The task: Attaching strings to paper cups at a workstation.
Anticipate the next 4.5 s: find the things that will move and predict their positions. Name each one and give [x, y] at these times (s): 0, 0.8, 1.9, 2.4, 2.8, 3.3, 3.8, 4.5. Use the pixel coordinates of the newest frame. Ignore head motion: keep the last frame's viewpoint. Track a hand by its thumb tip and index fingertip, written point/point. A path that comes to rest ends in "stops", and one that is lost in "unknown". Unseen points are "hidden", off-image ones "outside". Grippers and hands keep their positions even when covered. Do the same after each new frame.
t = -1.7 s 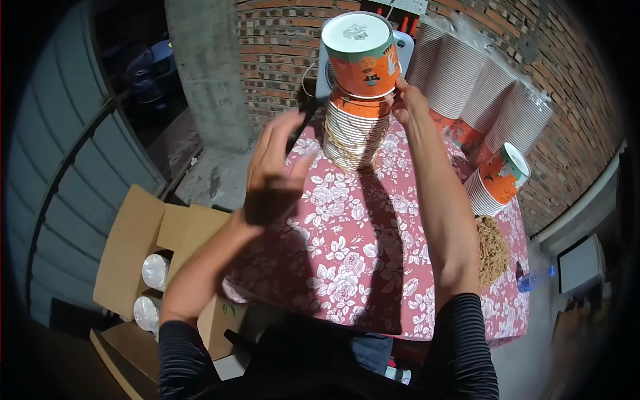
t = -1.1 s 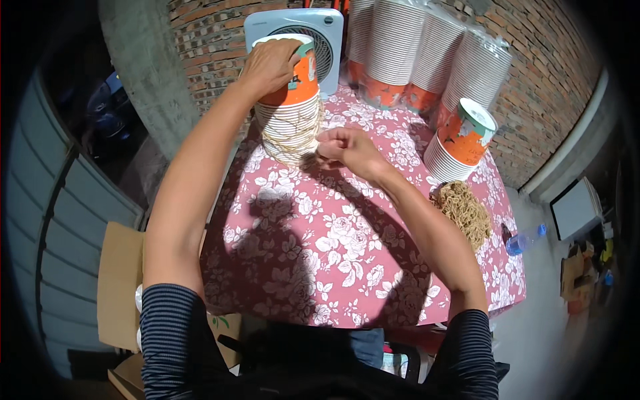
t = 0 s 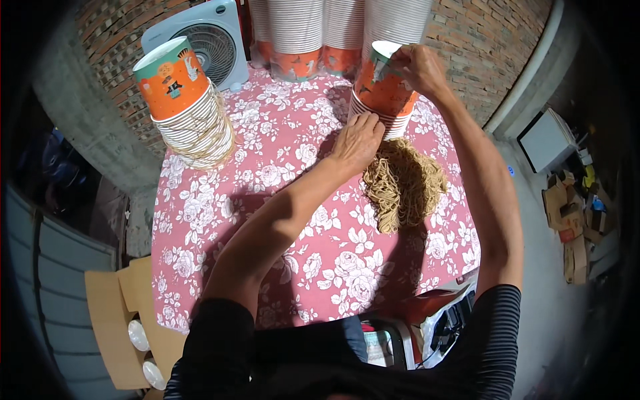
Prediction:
orange paper cup: [387, 80] [426, 54] [288, 244] stops
piece of tan twine: hidden hidden [407, 235] [356, 306] [335, 341] [355, 310] [347, 313] [388, 289]
left hand: [369, 139]/[377, 129] [367, 122]/[301, 69] [301, 323]/[300, 311] [376, 273]/[384, 280] [362, 294]/[369, 299] [354, 317]/[353, 323] [354, 317]/[352, 322] [310, 257]/[312, 244]
right hand: [397, 63]/[395, 61] [474, 51]/[468, 58] [411, 243]/[413, 243] [354, 325]/[356, 323] [345, 364]/[341, 355] [361, 312]/[358, 301] [353, 317]/[350, 309] [403, 263]/[402, 259]

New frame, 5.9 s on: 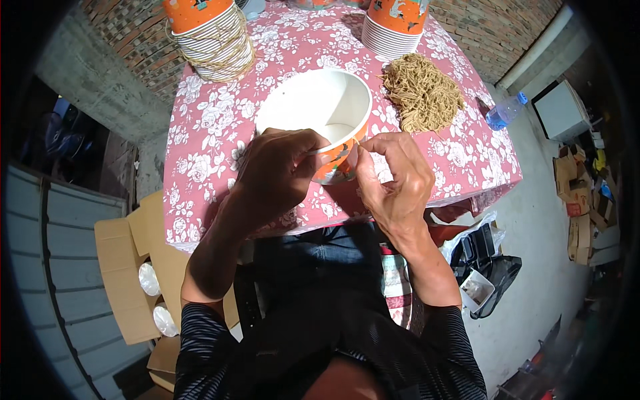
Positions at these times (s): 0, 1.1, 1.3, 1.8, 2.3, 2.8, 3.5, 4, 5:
orange paper cup: [318, 123] [321, 132] [320, 133] [314, 148] [313, 149] [341, 144] [347, 142] [350, 144] [355, 144]
piece of tan twine: [356, 144] [375, 154] [359, 143] [372, 145] [369, 155] [414, 171] [412, 169] [419, 171] [412, 170]
left hand: [321, 157]/[318, 153] [364, 143]/[360, 145] [350, 128]/[346, 138] [369, 120]/[365, 109] [374, 144]/[369, 140] [404, 172]/[398, 175] [406, 158]/[406, 157] [417, 180]/[422, 169] [397, 168]/[400, 166]
right hand: [367, 151]/[372, 148] [384, 157]/[387, 138] [379, 166]/[370, 143] [372, 155]/[366, 164] [369, 162]/[368, 163] [433, 170]/[425, 166] [418, 175]/[419, 171] [425, 178]/[420, 180] [408, 174]/[406, 162]

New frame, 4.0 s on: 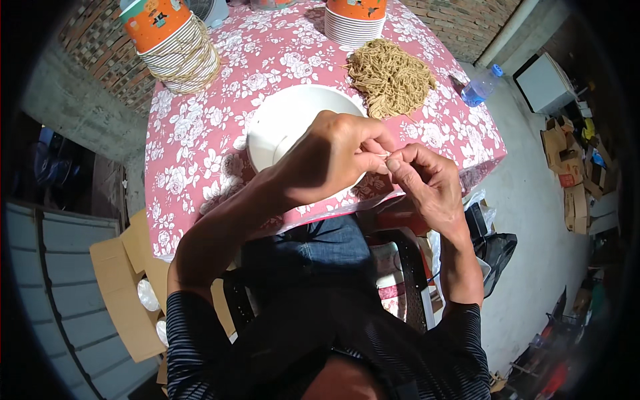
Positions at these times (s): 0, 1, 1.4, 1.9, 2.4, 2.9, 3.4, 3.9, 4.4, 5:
orange paper cup: [308, 139] [315, 138] [316, 138] [317, 139] [322, 135] [319, 136] [320, 137] [317, 135] [314, 129] [351, 120]
piece of tan twine: [385, 157] [378, 157] [368, 166] [380, 168] [376, 165] [380, 165] [383, 162] [386, 160] [395, 171] [400, 160]
left hand: [382, 166]/[387, 155] [361, 157]/[364, 154] [364, 155]/[362, 144] [366, 160]/[365, 154] [362, 165]/[364, 157] [372, 161]/[372, 163] [378, 160]/[377, 161] [362, 154]/[370, 150] [375, 167]/[375, 158] [340, 174]/[351, 160]
right hand: [392, 164]/[389, 166] [374, 161]/[372, 150] [374, 169]/[371, 165] [377, 169]/[382, 169] [381, 169]/[383, 167] [382, 175]/[391, 161] [389, 167]/[395, 159] [410, 162]/[410, 163] [404, 184]/[398, 181] [496, 157]/[484, 159]

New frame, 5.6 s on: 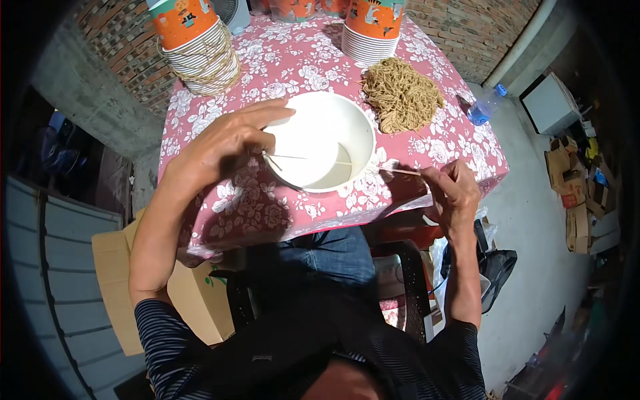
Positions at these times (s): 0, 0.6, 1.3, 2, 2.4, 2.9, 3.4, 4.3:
orange paper cup: [319, 142] [324, 148] [321, 143] [315, 139] [294, 132] [281, 131] [290, 135] [295, 130]
piece of tan twine: [355, 165] [365, 149] [304, 159] [373, 191] [325, 173] [296, 166] [295, 167] [306, 175]
left hand: [237, 154]/[275, 141] [281, 149]/[294, 121] [408, 170]/[401, 156] [358, 168]/[359, 147] [308, 155]/[304, 138] [279, 140]/[281, 139] [266, 132]/[277, 128] [280, 156]/[295, 145]
right hand: [433, 179]/[428, 169] [474, 128]/[467, 106] [407, 174]/[439, 128] [402, 165]/[392, 164] [353, 158]/[345, 160] [323, 154]/[320, 155] [324, 137]/[320, 138] [332, 149]/[329, 155]

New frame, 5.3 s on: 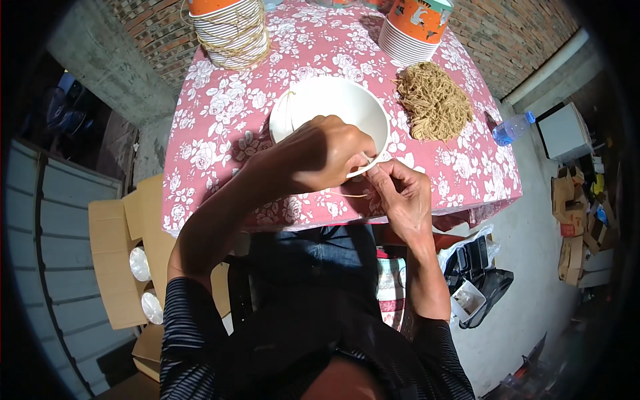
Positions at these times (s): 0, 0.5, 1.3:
orange paper cup: [329, 129] [325, 124] [301, 177]
piece of tan twine: [351, 195] [367, 170] [368, 198]
left hand: [357, 158]/[367, 154] [348, 135]/[350, 138] [378, 150]/[379, 147]
right hand: [371, 169]/[367, 178] [406, 160]/[394, 168] [371, 170]/[367, 177]

